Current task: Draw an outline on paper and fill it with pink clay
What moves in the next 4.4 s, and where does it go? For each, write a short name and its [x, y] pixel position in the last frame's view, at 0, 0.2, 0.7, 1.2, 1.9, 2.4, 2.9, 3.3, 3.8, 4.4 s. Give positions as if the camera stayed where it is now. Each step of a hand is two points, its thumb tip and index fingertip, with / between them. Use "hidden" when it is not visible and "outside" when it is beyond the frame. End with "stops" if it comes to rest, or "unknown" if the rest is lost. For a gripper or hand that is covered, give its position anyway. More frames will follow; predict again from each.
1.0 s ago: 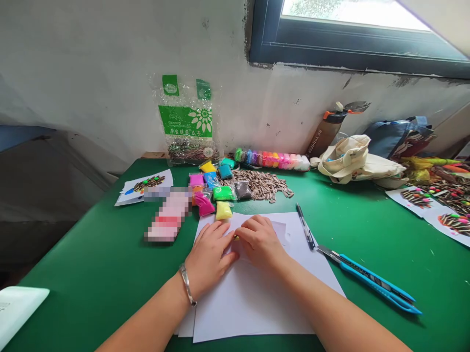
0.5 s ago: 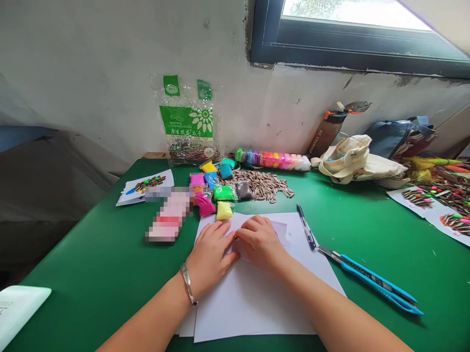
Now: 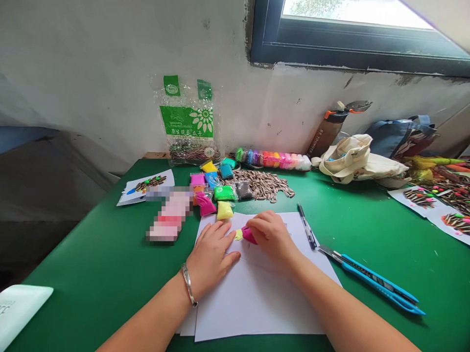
left hand: [237, 253]/[239, 233] [237, 252]/[240, 230] [242, 262]/[245, 238] [246, 262]/[246, 238] [244, 259]/[243, 232] [241, 256]/[239, 230] [237, 252]/[237, 231] [237, 256]/[239, 233] stops
right hand: [253, 225]/[246, 230] [261, 219]/[255, 221] [259, 220]/[252, 222] [258, 220]/[251, 224] [260, 220]/[253, 222] [260, 220]/[253, 223] [259, 221]/[252, 223] [256, 224]/[249, 228] stops

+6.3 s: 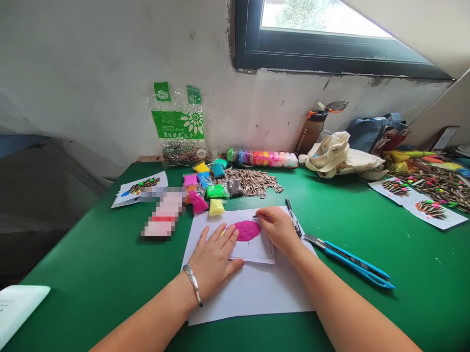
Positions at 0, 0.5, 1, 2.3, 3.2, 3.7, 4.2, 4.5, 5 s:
right hand: [261, 216]/[254, 217] [263, 220]/[251, 217] [262, 243]/[249, 241] [244, 245]/[239, 230] [238, 239]/[237, 230] [240, 239]/[238, 227] [246, 234]/[242, 225] [253, 232]/[247, 228] [250, 232]/[246, 223]

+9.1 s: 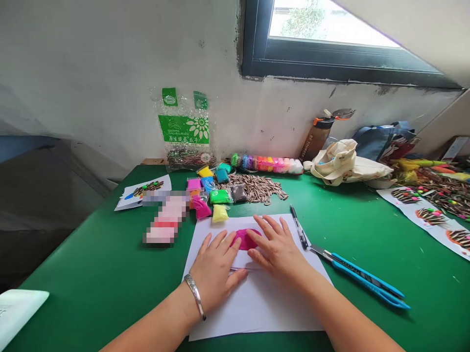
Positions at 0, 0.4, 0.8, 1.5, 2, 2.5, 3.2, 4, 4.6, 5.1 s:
left hand: [244, 271]/[243, 242] [245, 271]/[243, 241] [243, 264]/[243, 236] [230, 245]/[232, 232] [226, 242]/[229, 233] [222, 218]/[218, 207] [235, 217]/[232, 205] [226, 216]/[230, 208] [223, 218]/[231, 208] [221, 217]/[230, 210]
right hand: [251, 250]/[248, 235] [251, 248]/[248, 237] [259, 233]/[254, 223] [268, 231]/[256, 222] [266, 222]/[258, 212] [269, 214]/[263, 207] [266, 216]/[259, 210] [263, 219]/[256, 215] [265, 219]/[257, 215] [250, 191]/[241, 181]

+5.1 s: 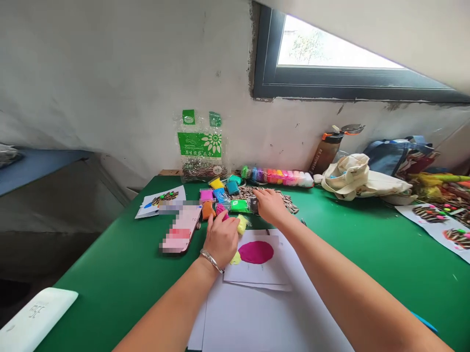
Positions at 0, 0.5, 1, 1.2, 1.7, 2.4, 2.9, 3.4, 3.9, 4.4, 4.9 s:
dark brown clay packet: [255, 204] [250, 204] [252, 204] [255, 207] [266, 232] [262, 237] [266, 234] [261, 238] [264, 240] [264, 243] [274, 234]
left hand: [235, 228]/[243, 222] [236, 228]/[244, 224] [237, 227]/[244, 221] [239, 227]/[246, 223] [257, 233]/[246, 207] [259, 240]/[255, 225] [262, 242]/[257, 235] [261, 244]/[257, 237] [263, 240]/[259, 240] [264, 243]/[258, 242] [275, 256]/[269, 221]
right hand: [261, 203]/[253, 193] [258, 202]/[253, 199] [259, 204]/[254, 198] [264, 207]/[254, 201] [267, 225]/[269, 219] [265, 238]/[264, 239] [266, 233]/[269, 244] [263, 242]/[270, 249] [267, 237]/[267, 247] [263, 243]/[267, 250] [271, 231]/[277, 241]

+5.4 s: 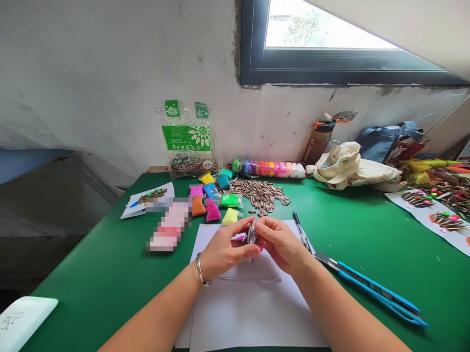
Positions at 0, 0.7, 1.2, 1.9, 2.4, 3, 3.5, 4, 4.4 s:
left hand: [261, 248]/[258, 219] [258, 240]/[256, 219] [256, 236]/[253, 218] [252, 230]/[252, 218] [252, 230]/[253, 220] [252, 244]/[255, 217] [251, 240]/[254, 220] [247, 235]/[249, 217] [245, 233]/[246, 217]
right hand: [257, 225]/[263, 237] [254, 228]/[257, 237] [252, 229]/[255, 238] [254, 229]/[256, 238] [255, 230]/[259, 238] [261, 230]/[263, 236] [261, 227]/[264, 234] [257, 228]/[254, 224] [254, 229]/[251, 224]

